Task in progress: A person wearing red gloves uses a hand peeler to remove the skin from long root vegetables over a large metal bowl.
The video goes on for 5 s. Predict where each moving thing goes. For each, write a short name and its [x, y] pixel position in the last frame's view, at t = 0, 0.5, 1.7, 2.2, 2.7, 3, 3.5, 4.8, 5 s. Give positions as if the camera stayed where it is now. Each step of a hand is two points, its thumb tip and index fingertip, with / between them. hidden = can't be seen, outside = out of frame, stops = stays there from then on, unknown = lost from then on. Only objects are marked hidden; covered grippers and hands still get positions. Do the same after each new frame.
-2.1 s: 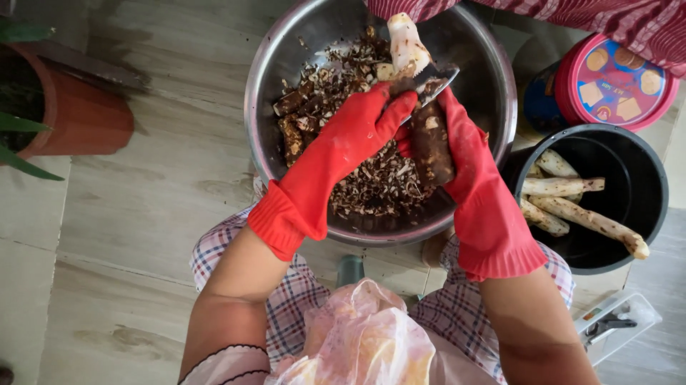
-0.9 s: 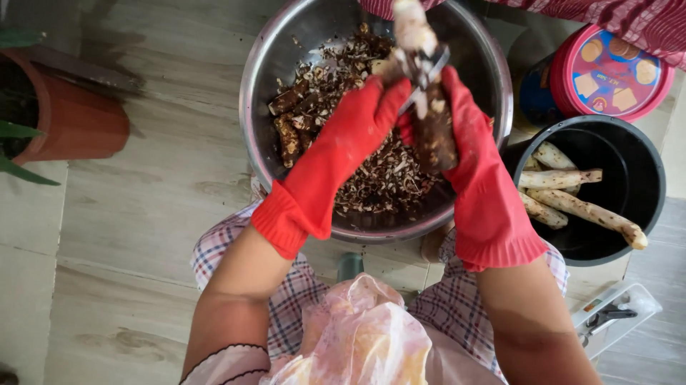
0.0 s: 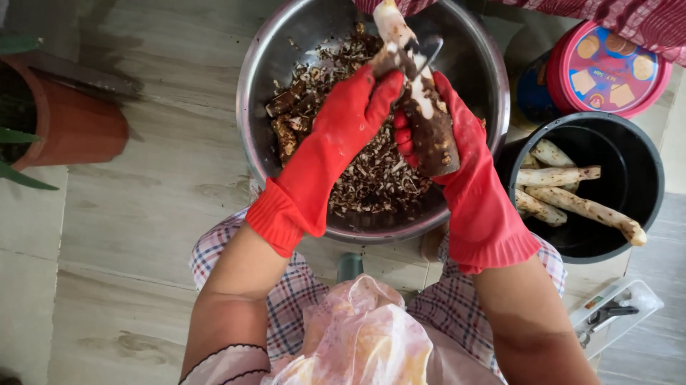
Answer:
long root vegetable: [419, 86] [414, 80] [412, 84] [417, 78] [408, 86] [406, 88] [394, 85] [410, 94] [416, 82]
metal hand peeler: [416, 62] [408, 62] [413, 88] [421, 112] [410, 62] [405, 80] [387, 40] [394, 69] [419, 101]
left hand: [400, 77]/[391, 89] [402, 81]/[400, 79] [420, 121]/[389, 96] [410, 116]/[407, 128] [391, 76]/[390, 75] [387, 92]/[386, 106] [371, 60]/[364, 74] [381, 87]/[387, 109] [399, 111]/[386, 129]
right hand: [433, 74]/[399, 107] [431, 79]/[406, 81] [422, 72]/[410, 98] [437, 76]/[428, 72] [425, 83]/[396, 102] [423, 89]/[395, 100] [412, 93]/[384, 99] [425, 93]/[388, 117] [439, 85]/[411, 124]

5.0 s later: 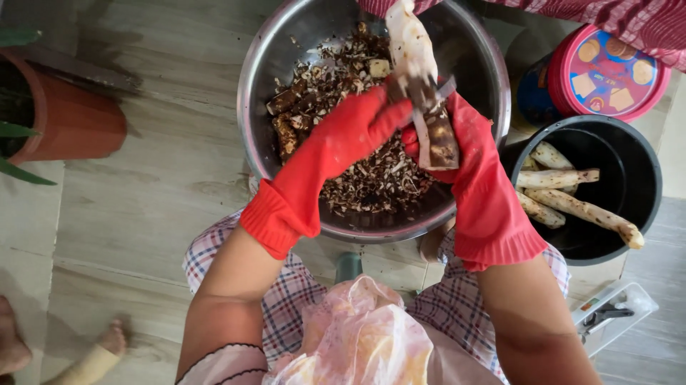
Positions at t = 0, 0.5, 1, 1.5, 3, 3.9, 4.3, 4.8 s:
metal hand peeler: [427, 99] [427, 89] [426, 84] [433, 110] [429, 108] [425, 113] [427, 112] [434, 114]
left hand: [407, 109]/[393, 128] [408, 97]/[397, 118] [411, 93]/[396, 98] [417, 117]/[410, 125] [439, 166]/[423, 84] [436, 172]/[416, 104] [433, 168]/[417, 99] [400, 88]/[403, 96]
right hand: [445, 84]/[417, 123] [452, 83]/[412, 115] [427, 80]/[408, 111] [430, 90]/[427, 75] [434, 81]/[422, 84] [434, 83]/[421, 99] [440, 89]/[437, 70] [449, 94]/[445, 68]

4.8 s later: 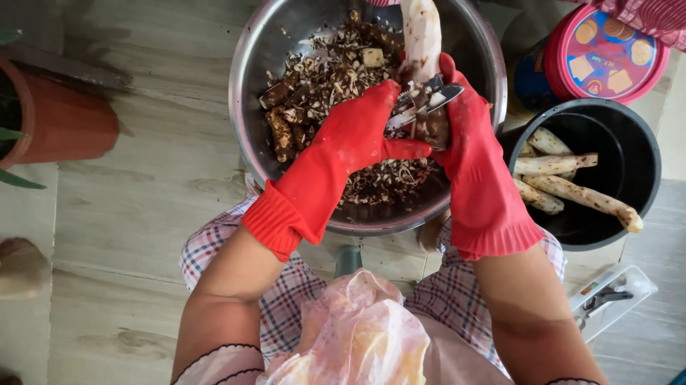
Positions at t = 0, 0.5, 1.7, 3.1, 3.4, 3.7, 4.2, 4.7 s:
long root vegetable: [426, 64] [433, 61] [460, 56] [432, 76] [436, 76] [441, 75] [425, 82] [433, 77]
metal hand peeler: [427, 106] [431, 123] [408, 111] [440, 157] [448, 153] [445, 150] [441, 156] [439, 153]
left hand: [390, 80]/[395, 88] [427, 143]/[418, 103] [390, 101]/[391, 136] [428, 177]/[441, 132] [430, 169]/[447, 133] [434, 167]/[445, 131] [421, 173]/[440, 136] [424, 166]/[440, 136]
right hand: [441, 85]/[437, 57] [444, 62]/[421, 66] [488, 53]/[450, 47] [460, 86]/[426, 87] [465, 89]/[436, 88] [470, 85]/[438, 92] [457, 93]/[428, 91] [463, 88]/[433, 95]

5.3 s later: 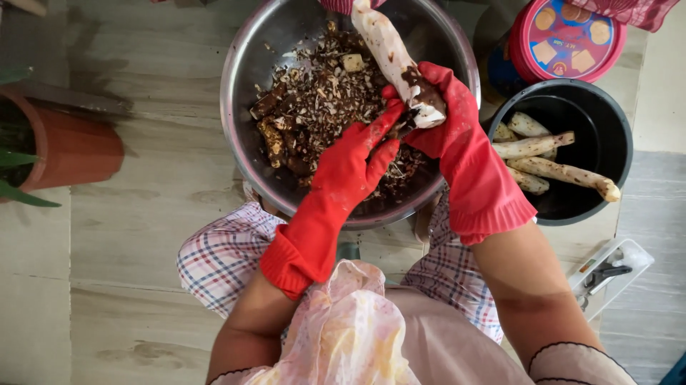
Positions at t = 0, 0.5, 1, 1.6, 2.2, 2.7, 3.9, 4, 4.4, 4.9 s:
metal hand peeler: [401, 125] [416, 124] [418, 111] [405, 116] [399, 115] [395, 95] [397, 96] [388, 81] [399, 127] [390, 110]
left hand: [393, 144]/[397, 107] [405, 150]/[400, 99] [417, 130]/[399, 85] [396, 137]/[384, 90] [387, 128]/[380, 84] [403, 111]/[383, 84] [396, 108]/[394, 72] [390, 87]/[382, 60] [393, 146]/[380, 89] [389, 127]/[372, 75]
right hand: [422, 68]/[393, 81] [417, 58]/[402, 53] [416, 76]/[411, 49] [397, 112]/[399, 57] [401, 133]/[397, 60] [391, 138]/[400, 62] [402, 128]/[402, 59] [409, 72]/[397, 85] [391, 118]/[401, 63] [406, 75]/[393, 60]

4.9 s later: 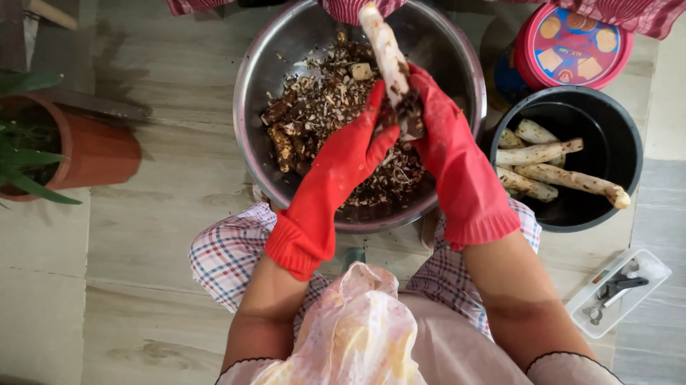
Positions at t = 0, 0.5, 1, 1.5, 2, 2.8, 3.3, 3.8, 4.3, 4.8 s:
long root vegetable: [394, 71] [394, 71] [400, 68] [410, 65] [404, 63] [408, 66] [399, 71] [390, 83] [392, 85] [399, 78]
metal hand peeler: [396, 113] [384, 82] [398, 95] [397, 99] [405, 89] [396, 119] [392, 100] [387, 78] [378, 76] [390, 122]
left hand: [394, 129]/[378, 79] [379, 99]/[376, 65] [393, 113]/[390, 74] [396, 118]/[393, 78] [401, 108]/[400, 68] [393, 138]/[382, 82] [396, 113]/[370, 67] [391, 90]/[373, 53] [376, 97]/[367, 51] [388, 137]/[380, 82]
right hand: [411, 80]/[400, 66] [411, 81]/[399, 67] [413, 136]/[408, 69] [411, 119]/[416, 57] [402, 135]/[415, 63] [410, 120]/[428, 54] [422, 61]/[416, 56] [410, 76]/[409, 64] [411, 72]/[389, 89] [413, 123]/[404, 58]

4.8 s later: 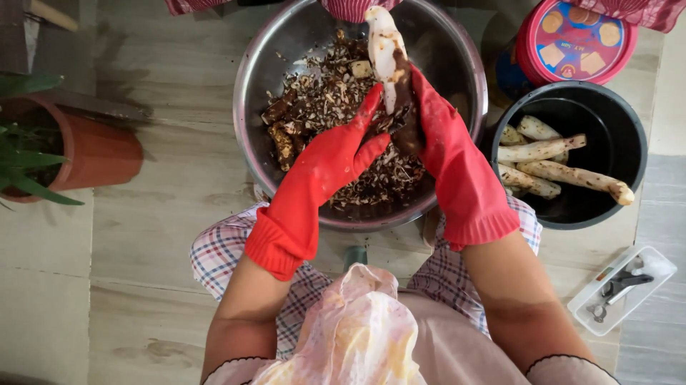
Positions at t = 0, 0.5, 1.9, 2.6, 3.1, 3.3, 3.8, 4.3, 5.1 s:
long root vegetable: [394, 78] [399, 79] [380, 100] [392, 95] [405, 90] [404, 94] [399, 95] [396, 98] [405, 84]
metal hand peeler: [387, 122] [396, 106] [368, 69] [389, 105] [401, 92] [400, 93] [393, 92] [386, 80] [400, 114]
left hand: [385, 137]/[376, 82] [394, 119]/[385, 70] [374, 78]/[361, 41] [389, 120]/[376, 68] [403, 101]/[394, 67] [402, 100]/[394, 67] [394, 106]/[379, 60] [388, 87]/[377, 48] [401, 128]/[386, 81]
right hand: [409, 122]/[400, 57] [410, 70]/[400, 60] [394, 93]/[388, 74] [398, 83]/[389, 79] [416, 86]/[411, 71] [413, 77]/[398, 84] [416, 89]/[409, 79] [410, 97]/[400, 81] [421, 80]/[409, 62]

